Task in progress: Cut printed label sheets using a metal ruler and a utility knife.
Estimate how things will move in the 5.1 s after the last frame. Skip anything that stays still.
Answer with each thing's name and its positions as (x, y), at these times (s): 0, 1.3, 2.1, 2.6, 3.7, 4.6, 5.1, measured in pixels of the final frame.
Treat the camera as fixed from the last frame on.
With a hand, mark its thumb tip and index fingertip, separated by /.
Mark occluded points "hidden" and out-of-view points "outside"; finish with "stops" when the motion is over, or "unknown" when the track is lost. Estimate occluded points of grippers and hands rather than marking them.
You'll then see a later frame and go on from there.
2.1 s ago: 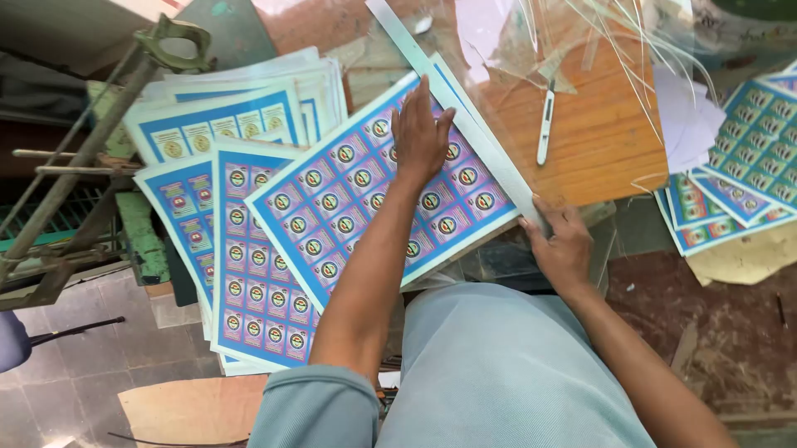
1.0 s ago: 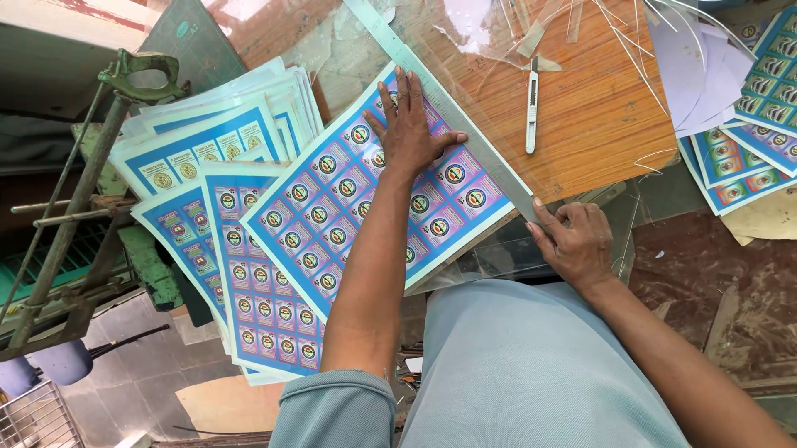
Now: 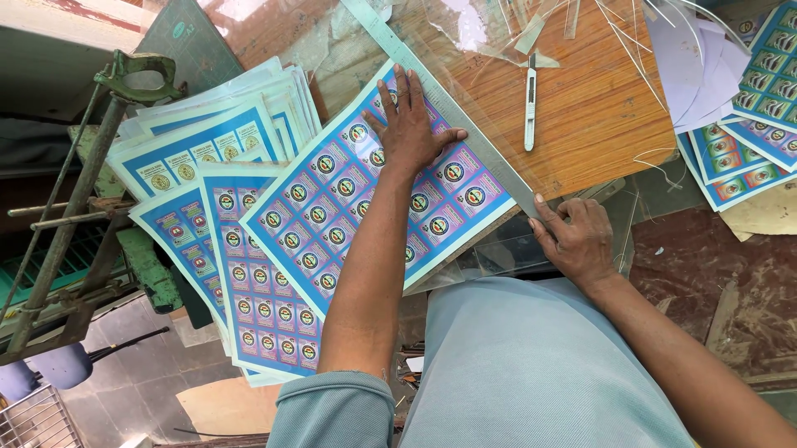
long metal ruler: (453, 117) (465, 135) (454, 128) (453, 132) (457, 132) (468, 141) (463, 133)
white utility knife: (530, 106) (530, 106) (455, 89) (416, 64) (474, 132) (561, 230) (551, 178)
left hand: (470, 139)/(409, 73) (477, 158)/(410, 78) (470, 153)/(398, 75) (466, 154)/(396, 77) (465, 145)/(396, 75) (473, 157)/(408, 78) (470, 156)/(404, 79)
right hand: (532, 224)/(535, 199) (536, 164)/(552, 152) (447, 94)/(441, 69) (400, 69)/(388, 37) (462, 129)/(448, 101) (559, 236)/(555, 211) (554, 186)/(547, 165)

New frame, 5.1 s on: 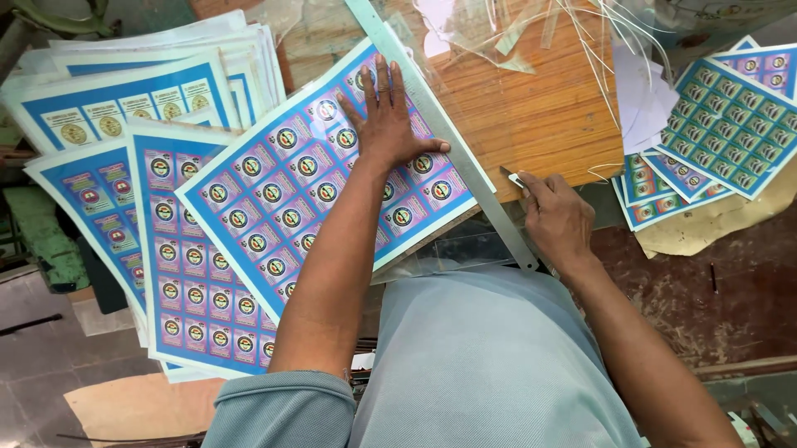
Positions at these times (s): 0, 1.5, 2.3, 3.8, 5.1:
long metal ruler: (443, 131) (428, 105) stops
white utility knife: (523, 187) (476, 49) (433, 41) (437, 13) hidden
right hand: (526, 194)/(522, 173) (421, 56)/(432, 48) (382, 35)/(389, 12) (385, 22)/(392, 8) outside

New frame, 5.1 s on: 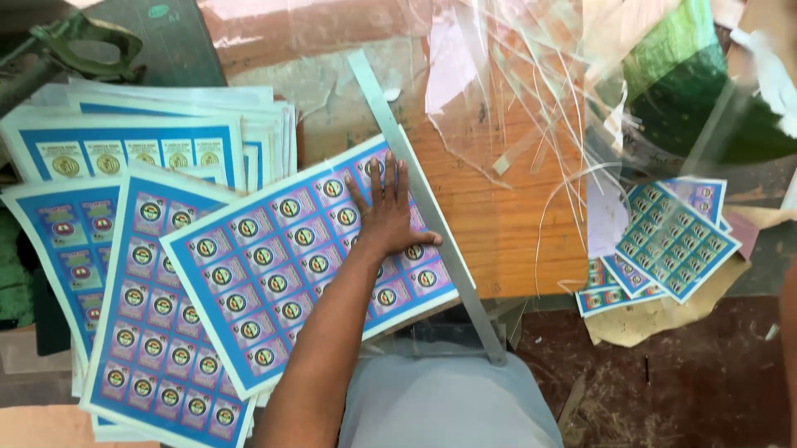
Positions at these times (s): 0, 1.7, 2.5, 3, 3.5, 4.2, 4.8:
blue and purple label sheet: (311, 264) (311, 264) (311, 264) (340, 243) (285, 312) (270, 280) (298, 261)
long metal ruler: (427, 209) (413, 186) (420, 222) (470, 230) (519, 238) (533, 242) (388, 234)
white utility knife: hidden hidden (512, 337) (553, 339) (594, 340) (560, 381) (472, 355)
left hand: (441, 245)/(397, 164) (437, 238)/(392, 159) (325, 273)/(269, 242) (199, 323)/(171, 321) (65, 417)/(67, 425) (214, 166)/(206, 155) (214, 160)/(203, 142)
right hand: (735, 23)/(740, 16) (533, 13)/(544, 20) (485, 334)/(506, 327) unknown

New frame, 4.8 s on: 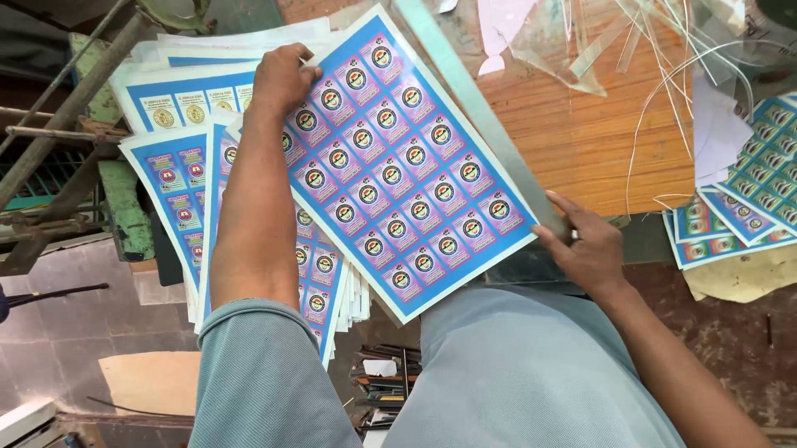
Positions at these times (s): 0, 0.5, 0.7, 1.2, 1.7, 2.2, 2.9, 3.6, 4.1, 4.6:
long metal ruler: (483, 115) (457, 121) (459, 120) (456, 116) (456, 114) (453, 114) (455, 113) (451, 115) (451, 119) (456, 122)
white utility knife: (575, 234) (576, 229) (586, 234) (587, 237) (583, 243) (584, 240) (584, 241) (583, 240) (580, 246) (568, 250)
left hand: (318, 71)/(308, 56) (455, 119)/(414, 55) (459, 123)/(408, 55) (457, 121)/(402, 57) (456, 119)/(403, 52) (456, 120)/(399, 52) (457, 124)/(400, 52) (458, 131)/(396, 51) (458, 135)/(398, 56) (449, 118)/(398, 48)
right hand: (541, 225)/(554, 192) (524, 227)/(529, 193) (533, 233)/(537, 199) (539, 235)/(540, 202) (538, 237)/(540, 205) (538, 236)/(538, 204) (539, 237)/(537, 205) (536, 237)/(534, 203) (535, 244)/(531, 210) (535, 246)/(533, 215)

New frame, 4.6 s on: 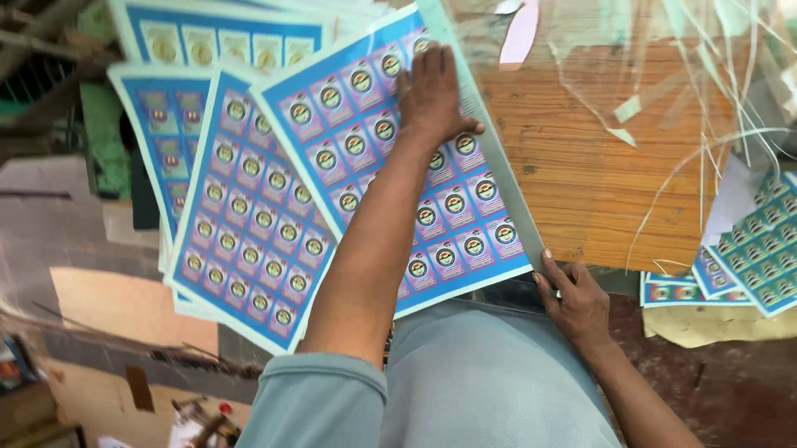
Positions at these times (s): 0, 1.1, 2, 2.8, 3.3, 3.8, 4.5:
blue and purple label sheet: (396, 168) (396, 168) (396, 168) (396, 168) (396, 168) (396, 168) (365, 174)
long metal ruler: (486, 137) (425, 102) (423, 91) (462, 111) (496, 139) (427, 114) (427, 114)
white utility knife: (567, 294) (441, 17) (439, 14) (518, 161) (578, 280) (597, 223) (572, 213)
left hand: (481, 132)/(445, 44) (482, 139)/(434, 38) (475, 130)/(426, 32) (477, 127)/(421, 29) (476, 121)/(430, 27) (438, 134)/(384, 81) (262, 167)/(248, 192)
right hand: (534, 281)/(541, 252) (441, 18)/outside (431, 22)/outside (514, 171)/(501, 136) (569, 269)/(560, 240) (594, 226)/(603, 199) (515, 225)/(518, 193)

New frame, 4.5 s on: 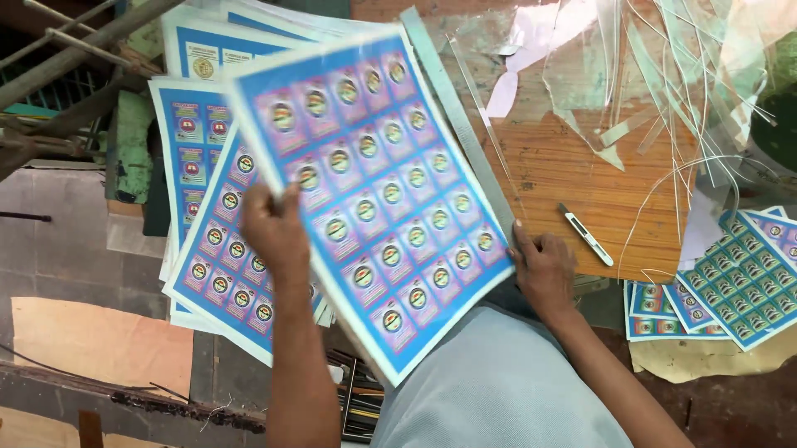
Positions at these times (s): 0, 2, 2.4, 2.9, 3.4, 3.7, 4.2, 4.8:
blue and purple label sheet: (386, 197) (218, 197) (311, 175) (316, 175) (305, 155) (321, 155) (360, 151) (372, 170)
long metal ruler: (467, 139) (467, 139) (453, 151) (438, 157) (436, 177) (469, 141) (445, 132) (445, 119)
left hand: (296, 184)/(279, 205) (133, 292)/(120, 276) (336, 274)/(341, 270) (283, 290)/(266, 300) (295, 278)/(289, 270) (376, 266)/(369, 258) (447, 229)/(430, 200) (444, 241)/(435, 203)

